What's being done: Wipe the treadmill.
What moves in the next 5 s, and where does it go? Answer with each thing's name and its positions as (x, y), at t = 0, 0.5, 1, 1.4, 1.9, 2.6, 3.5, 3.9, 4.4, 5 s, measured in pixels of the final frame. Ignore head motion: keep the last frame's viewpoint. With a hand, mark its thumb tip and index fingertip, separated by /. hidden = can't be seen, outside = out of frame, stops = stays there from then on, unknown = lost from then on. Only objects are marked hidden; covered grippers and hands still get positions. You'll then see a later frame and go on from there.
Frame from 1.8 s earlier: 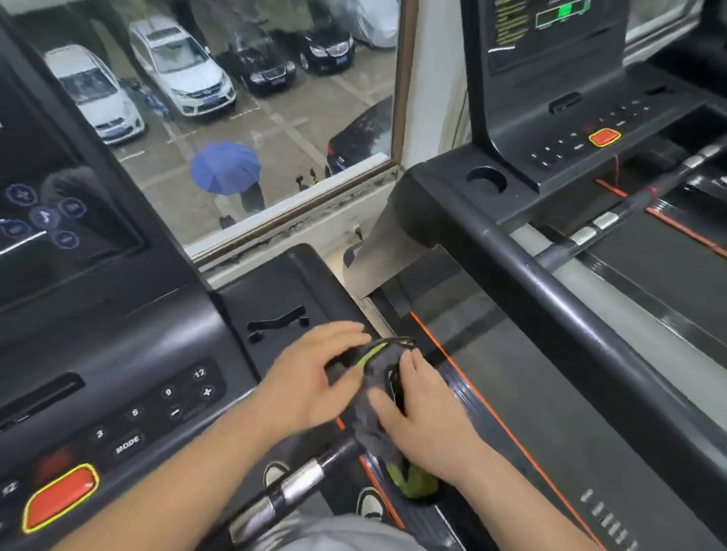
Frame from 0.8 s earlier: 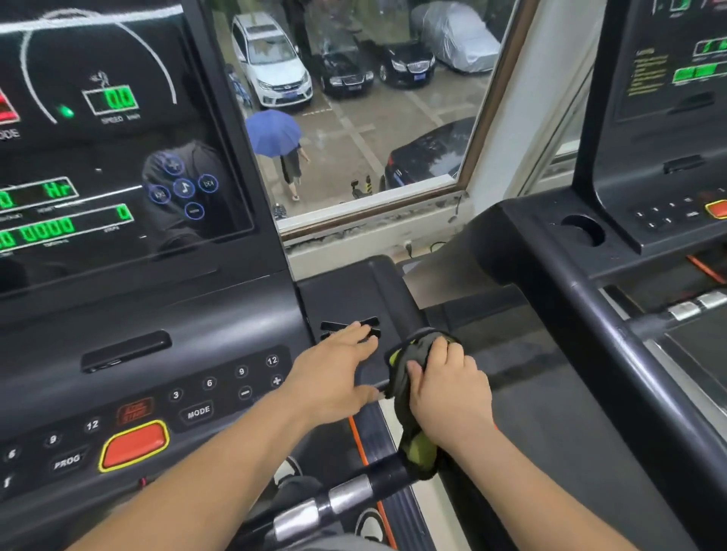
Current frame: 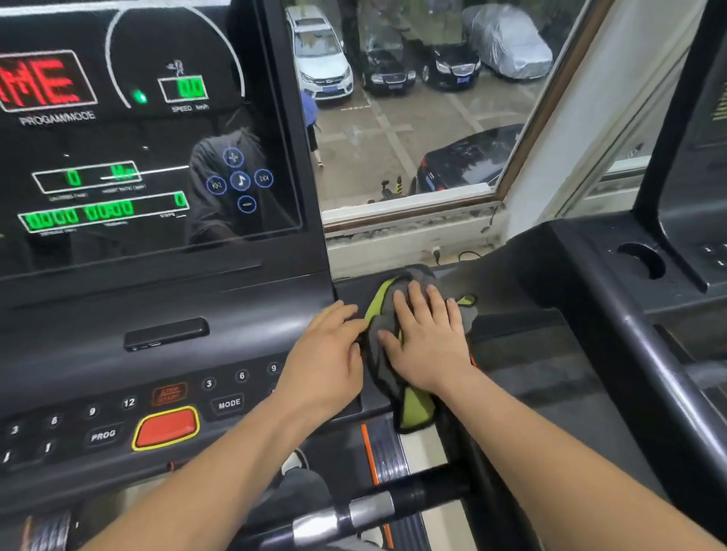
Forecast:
gray and green cleaning cloth: (407, 341) (415, 371) (439, 396) (450, 395) (482, 487) (487, 526) outside outside outside (500, 550)
left hand: (349, 349)/(363, 325) (369, 346)/(381, 334) (408, 386)/(421, 374) (423, 427)/(437, 414) (433, 466)/(449, 448) (454, 523)/(472, 493) outside outside outside outside
right hand: (383, 327)/(400, 288) (400, 385)/(414, 346) (441, 368)/(469, 347) (461, 359)/(477, 368) (482, 509)/(512, 457) (506, 526)/(531, 511) outside outside outside outside/(530, 526)

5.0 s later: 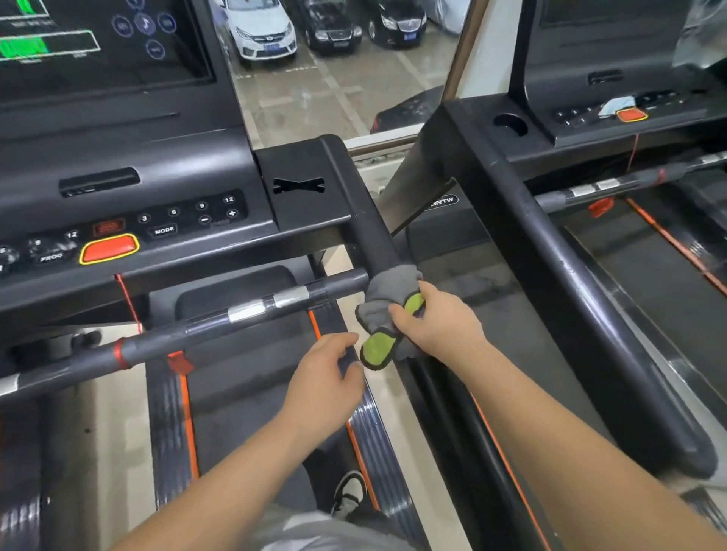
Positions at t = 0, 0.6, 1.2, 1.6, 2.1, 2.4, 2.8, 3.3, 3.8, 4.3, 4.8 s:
gray and green cleaning cloth: (390, 309) (412, 337) (440, 381) (515, 542) outside (515, 534) (471, 462) (497, 534) outside (529, 541) (441, 381)
left hand: (353, 363)/(359, 334) (393, 392)/(399, 356) (418, 415)/(434, 400) (479, 465)/(499, 467) (545, 520)/(567, 525) (530, 519)/(551, 526) (454, 453)/(479, 458) (429, 535)/(459, 541) outside (515, 529)/(502, 498) (420, 342)/(403, 339)
right hand: (388, 309)/(414, 296) (415, 343)/(427, 343) (436, 372)/(450, 390) (523, 536)/(533, 544) outside (518, 507)/(535, 529) (464, 460)/(495, 445) (494, 525)/(522, 526) outside (529, 492)/(487, 469) (543, 484)/(550, 532)

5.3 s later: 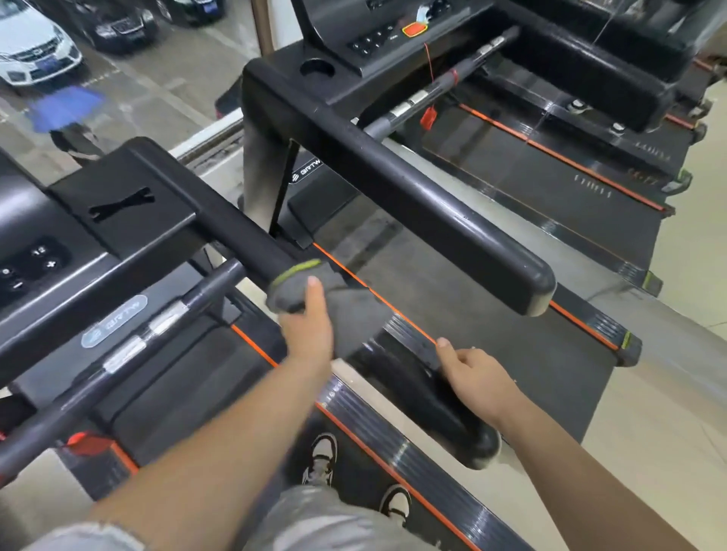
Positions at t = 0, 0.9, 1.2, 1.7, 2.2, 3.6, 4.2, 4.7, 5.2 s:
gray and green cleaning cloth: (332, 307) (471, 419) (435, 383) (488, 455) (480, 415) (340, 327) (286, 274) (464, 415) (488, 488)
left hand: (315, 272)/(301, 292) (520, 453)/(490, 423) (461, 368)/(428, 354) (519, 470)/(494, 432) (522, 472)/(511, 449) (389, 322)/(370, 320) (318, 253)/(298, 259) (512, 446)/(486, 422) (480, 539)/(478, 539)
right hand: (439, 338)/(466, 376) (556, 421)/(542, 454) (562, 442)/(543, 462) (583, 472)/(566, 481) (578, 464)/(566, 466) (460, 338)/(462, 362) (408, 304)/(407, 323) (538, 397)/(530, 417) (538, 474)/(555, 494)

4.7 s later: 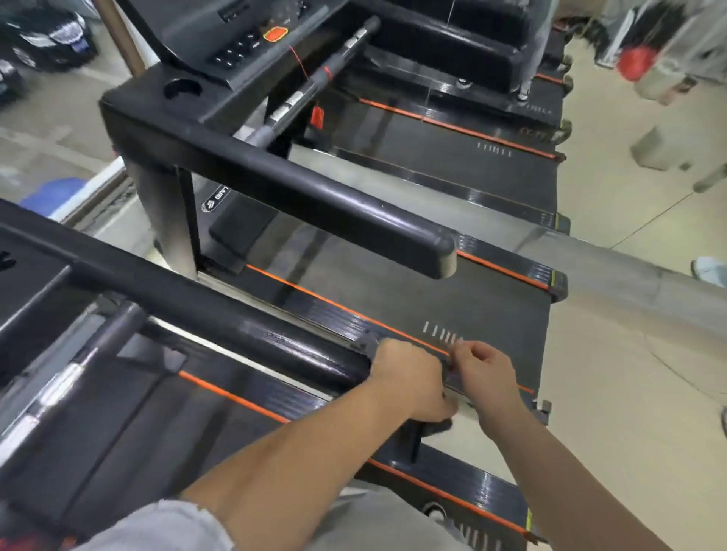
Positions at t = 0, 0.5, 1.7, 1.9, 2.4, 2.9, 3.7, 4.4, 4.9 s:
gray and green cleaning cloth: (400, 386) (438, 445) (601, 312) (573, 256) (583, 173) (545, 112) (358, 75) (213, 10) (192, 84)
left hand: (446, 400)/(421, 386) (445, 494)/(443, 494) (615, 304)/(582, 289) (585, 248)/(558, 240) (573, 156)/(539, 173) (560, 98)/(533, 103) (339, 54)/(326, 57) outside (235, 90)/(195, 75)
right hand: (458, 348)/(456, 368) (475, 416)/(492, 429) (631, 256)/(609, 271) (605, 239)/(582, 240) (598, 149)/(562, 152) (550, 77)/(514, 100) (344, 67)/(337, 68) (238, 29)/(216, 20) (226, 68)/(159, 34)

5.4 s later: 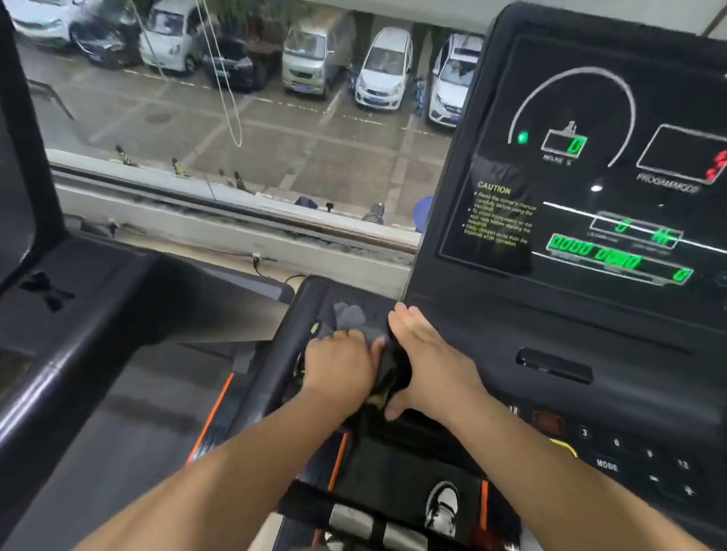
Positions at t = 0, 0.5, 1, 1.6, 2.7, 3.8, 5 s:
gray and green cleaning cloth: (352, 347) (338, 381) (367, 356) (339, 373) (363, 322) (362, 337) (355, 363)
left hand: (380, 338)/(352, 346) (336, 393)/(351, 376) (361, 323)/(342, 337) (351, 374)/(355, 355) (381, 335)/(382, 298) (370, 338)/(381, 304) (372, 364)/(369, 330)
right hand: (386, 412)/(392, 301) (383, 415)/(409, 312) (383, 418)/(410, 311) (388, 418)/(412, 316) (386, 418)/(388, 334) (382, 417)/(386, 319) (382, 417)/(390, 322)

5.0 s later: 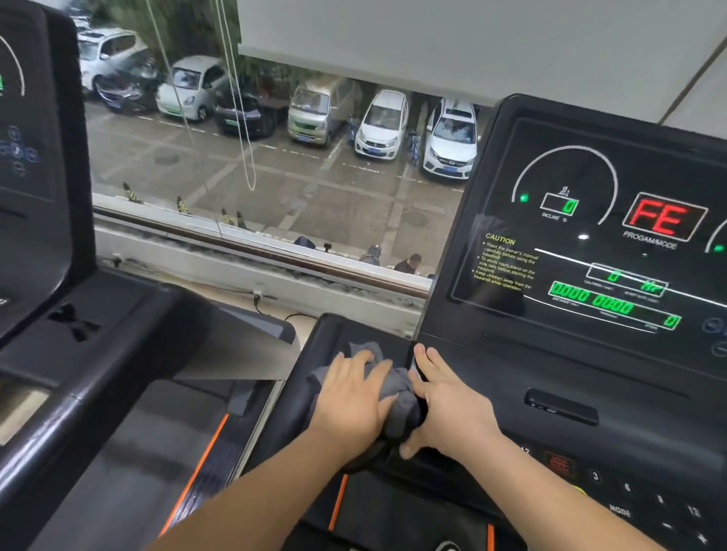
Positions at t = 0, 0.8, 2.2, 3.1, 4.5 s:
gray and green cleaning cloth: (369, 395) (311, 405) (318, 404) (301, 448) outside
left hand: (387, 396)/(382, 363) (338, 425)/(318, 393) (344, 443)/(336, 388) (316, 435)/(289, 406) outside
right hand: (399, 449)/(405, 355) (387, 447)/(376, 345) (384, 446)/(382, 356) (384, 449)/(375, 357) outside

